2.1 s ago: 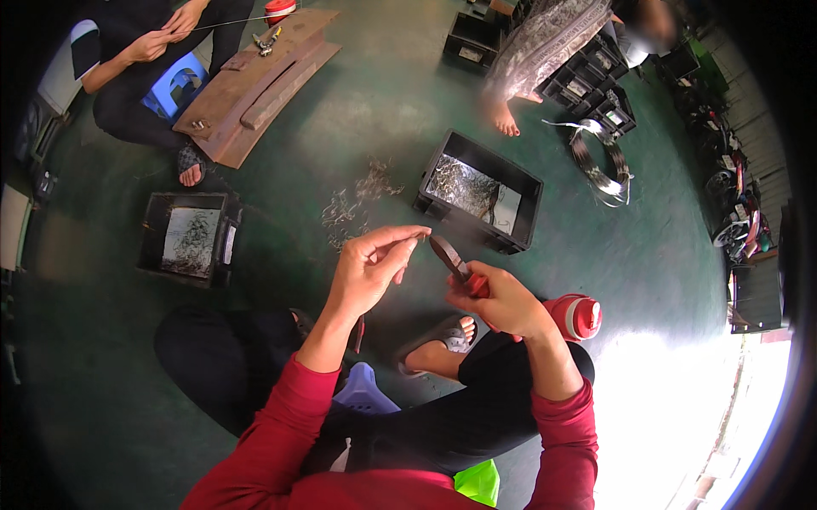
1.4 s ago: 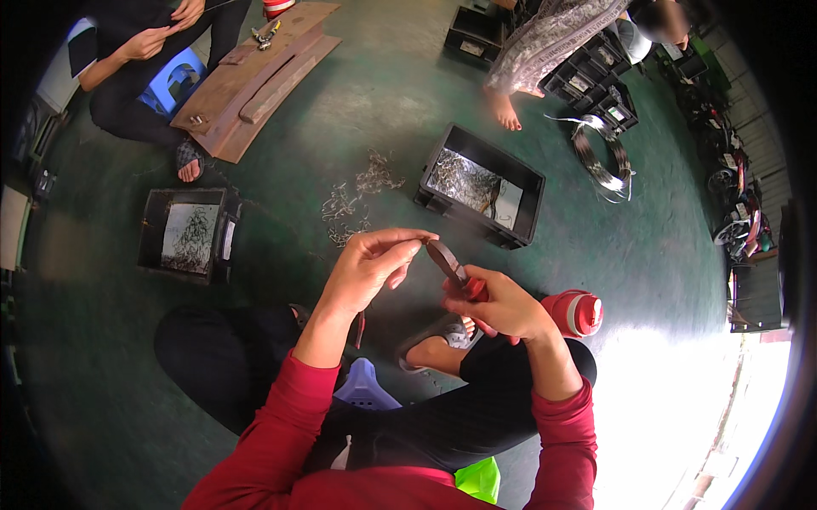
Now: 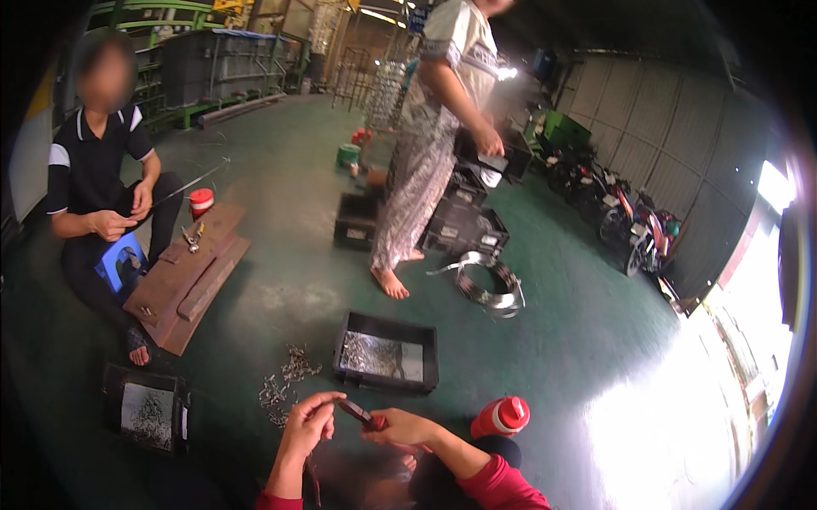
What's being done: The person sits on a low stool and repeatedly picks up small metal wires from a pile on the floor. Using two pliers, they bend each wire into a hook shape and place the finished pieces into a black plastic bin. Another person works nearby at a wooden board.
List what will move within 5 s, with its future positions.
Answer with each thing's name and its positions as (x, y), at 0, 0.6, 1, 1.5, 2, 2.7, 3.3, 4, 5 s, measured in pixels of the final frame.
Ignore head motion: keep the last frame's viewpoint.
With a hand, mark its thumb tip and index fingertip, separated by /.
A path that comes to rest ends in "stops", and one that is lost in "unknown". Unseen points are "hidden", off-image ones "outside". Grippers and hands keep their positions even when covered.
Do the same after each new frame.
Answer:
red-handled pliers: (373, 422) (375, 423) (374, 426) (374, 427) (376, 425) (385, 419) (387, 419) (380, 412) (356, 430)
small metal wire hook: (333, 400) (336, 402) (335, 403) (336, 404) (338, 400) (345, 403) (347, 404) (338, 403) (318, 391)
left hand: (331, 406)/(343, 398) (334, 406)/(344, 400) (333, 407)/(343, 401) (333, 406)/(344, 400) (333, 404)/(345, 398) (337, 410)/(350, 400) (343, 413)/(347, 403) (333, 408)/(338, 402) (311, 398)/(311, 385)
right hand: (359, 437)/(366, 434) (363, 439)/(364, 435) (363, 443)/(363, 440) (366, 442)/(366, 438) (367, 440)/(369, 436) (371, 434)/(380, 424) (370, 427)/(380, 414) (377, 420)/(381, 406) (343, 444)/(343, 445)

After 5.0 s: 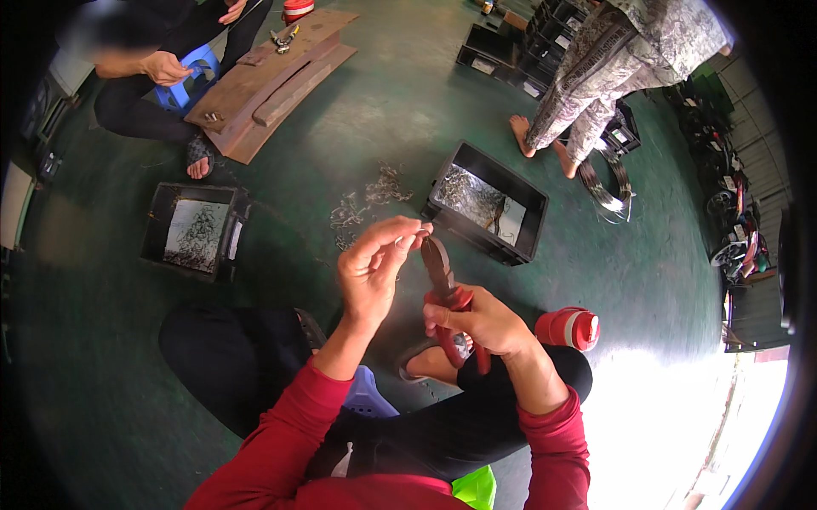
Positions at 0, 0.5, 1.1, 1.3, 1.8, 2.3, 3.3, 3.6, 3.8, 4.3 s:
red-handled pliers: (448, 296) (467, 281) (472, 285) (474, 284) (475, 283) (515, 275) (534, 302) (542, 308) (543, 306) (533, 290)
small metal wire hook: (423, 232) (427, 240) (432, 246) (433, 248) (432, 248) (438, 249) hidden hidden hidden hidden
small metal wire hook: hidden hidden hidden hidden hidden hidden (396, 278) (396, 278) (397, 278) (438, 237)
left hand: (409, 239)/(415, 221) (417, 250)/(425, 239) (425, 250)/(441, 244) (425, 252)/(443, 247) (427, 253)/(444, 248) (431, 254)/(446, 255) (471, 204)/(469, 206) (417, 225)/(412, 224) (389, 278)/(387, 275) (424, 244)/(422, 247)
right hand: (426, 311)/(423, 310) (450, 296)/(465, 287) (463, 292)/(477, 280) (466, 288)/(480, 275) (479, 294)/(485, 272) (499, 289)/(509, 261) (535, 315)/(544, 288) (546, 318)/(554, 291) (548, 318)/(551, 290) (531, 301)/(538, 286)

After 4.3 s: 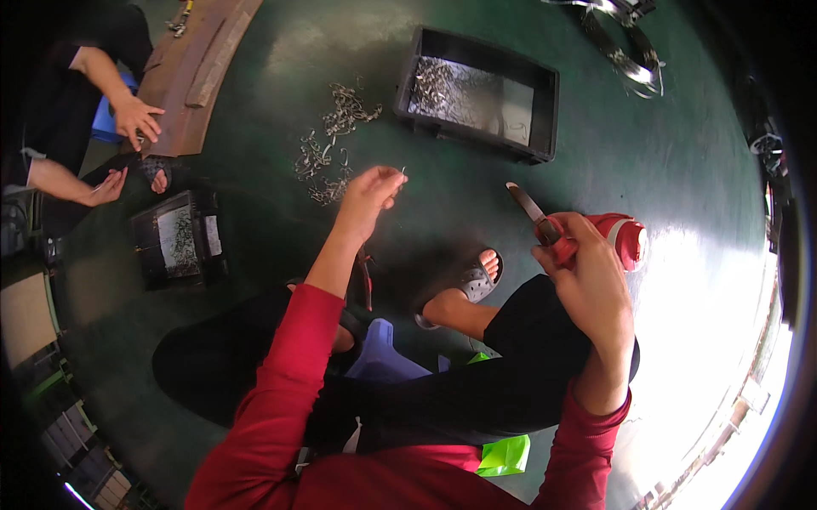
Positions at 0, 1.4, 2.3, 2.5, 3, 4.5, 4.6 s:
red-handled pliers: (549, 232) (409, 309) (459, 280) (470, 281) (476, 276) (422, 299) (421, 300)
small metal wire hook: (402, 172) (286, 330) (321, 323) (339, 317) (344, 313) (305, 318) (305, 318)
left hand: (398, 177)/(398, 180) (316, 262)/(314, 251) (361, 279)/(397, 256) (374, 279)/(409, 254) (381, 280)/(409, 248) (338, 250)/(341, 232) (339, 251)/(342, 233)
right hand: (546, 251)/(556, 224) (384, 337)/(384, 334) (430, 305)/(449, 288) (439, 298)/(461, 284) (444, 282)/(462, 266) (395, 327)/(394, 317) (395, 327)/(394, 318)

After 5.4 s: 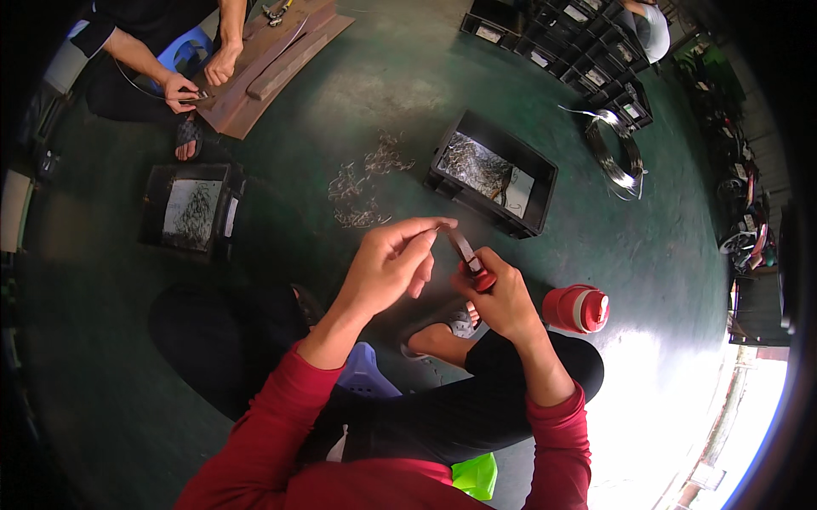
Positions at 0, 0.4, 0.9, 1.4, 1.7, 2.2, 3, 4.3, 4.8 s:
red-handled pliers: (476, 269) (479, 271) (478, 261) (477, 271) (480, 309) (466, 298) (507, 331) stops
small metal wire hook: (442, 227) (448, 233) (442, 226) (423, 219) (469, 153) hidden hidden hidden hidden
left hand: (433, 234)/(454, 227) (440, 238)/(461, 228) (439, 237)/(455, 214) (424, 226)/(425, 229) (471, 169)/(459, 156) (642, 292)/(639, 282) (382, 251)/(379, 231) (387, 250)/(401, 234) (385, 223)/(383, 220)
right hand: (453, 282)/(468, 270) (458, 275)/(475, 266) (457, 275)/(466, 260) (467, 291)/(474, 274) (484, 314)/(486, 298) (500, 313)/(498, 303) (523, 337)/(518, 320) stops

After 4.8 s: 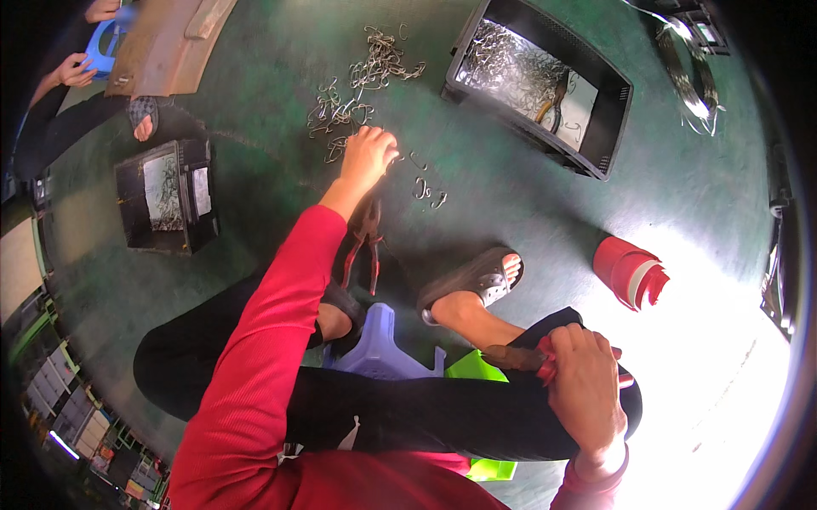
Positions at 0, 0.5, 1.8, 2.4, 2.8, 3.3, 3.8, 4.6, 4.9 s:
red-handled pliers: (540, 361) (541, 355) (512, 407) (489, 374) (477, 384) (489, 380) (498, 372) (506, 362) (510, 355)
small metal wire hook: (397, 156) (419, 132) (393, 421) (356, 383) (374, 397) (387, 394) (409, 377) (411, 377) (412, 371)
left hand: (393, 151)/(390, 147) (422, 141)/(424, 129) (375, 421)/(399, 411) (339, 391)/(368, 375) (349, 402)/(392, 389) (365, 401)/(409, 388) (379, 388)/(426, 368) (386, 387)/(427, 369) (388, 383)/(423, 359)
right hand: (559, 367)/(555, 348) (552, 360)/(561, 348) (428, 437)/(465, 383) (460, 398)/(470, 380) (446, 405)/(457, 384) (452, 402)/(469, 375) (453, 387)/(476, 366) (459, 367)/(490, 350) (465, 353)/(496, 341)

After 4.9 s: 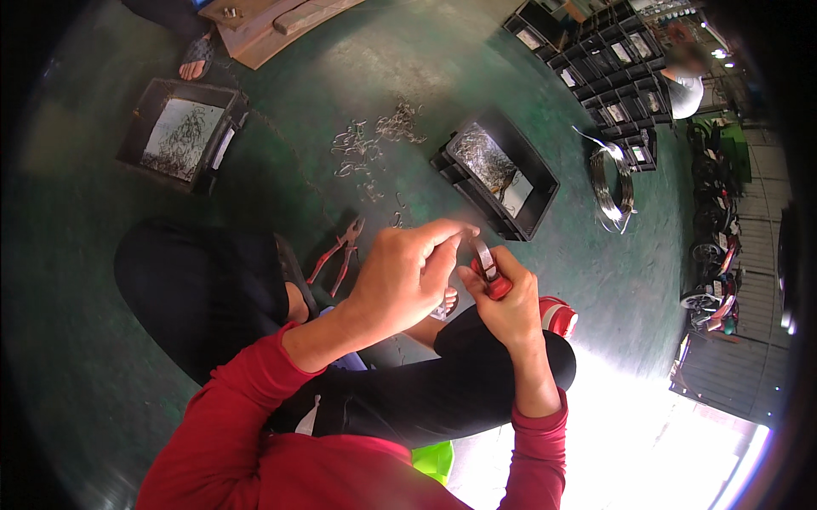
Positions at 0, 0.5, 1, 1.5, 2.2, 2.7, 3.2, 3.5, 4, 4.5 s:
red-handled pliers: (493, 275) (492, 272) (460, 284) (461, 280) (477, 265) (467, 264) (471, 269) (478, 269) (482, 267) (491, 264)
small metal wire hook: (466, 233) (465, 230) (435, 184) (455, 208) (449, 216) (460, 208) (460, 226) (463, 230) (460, 232) (467, 237)
left hand: (451, 240)/(469, 231) (455, 241)/(473, 228) (436, 194)/(444, 191) (442, 203)/(456, 188) (447, 224)/(460, 204) (442, 211)/(447, 217) (449, 224)/(450, 240) (451, 230)/(441, 256) (450, 232)/(448, 257) (462, 228)/(468, 257)
right hand: (464, 274)/(483, 269) (469, 268)/(488, 257) (443, 302)/(429, 294) (442, 295)/(431, 292) (458, 274)/(470, 264) (448, 277)/(455, 267) (450, 276)/(459, 275) (455, 272)/(468, 270) (467, 264)/(486, 259) (471, 263)/(488, 253)

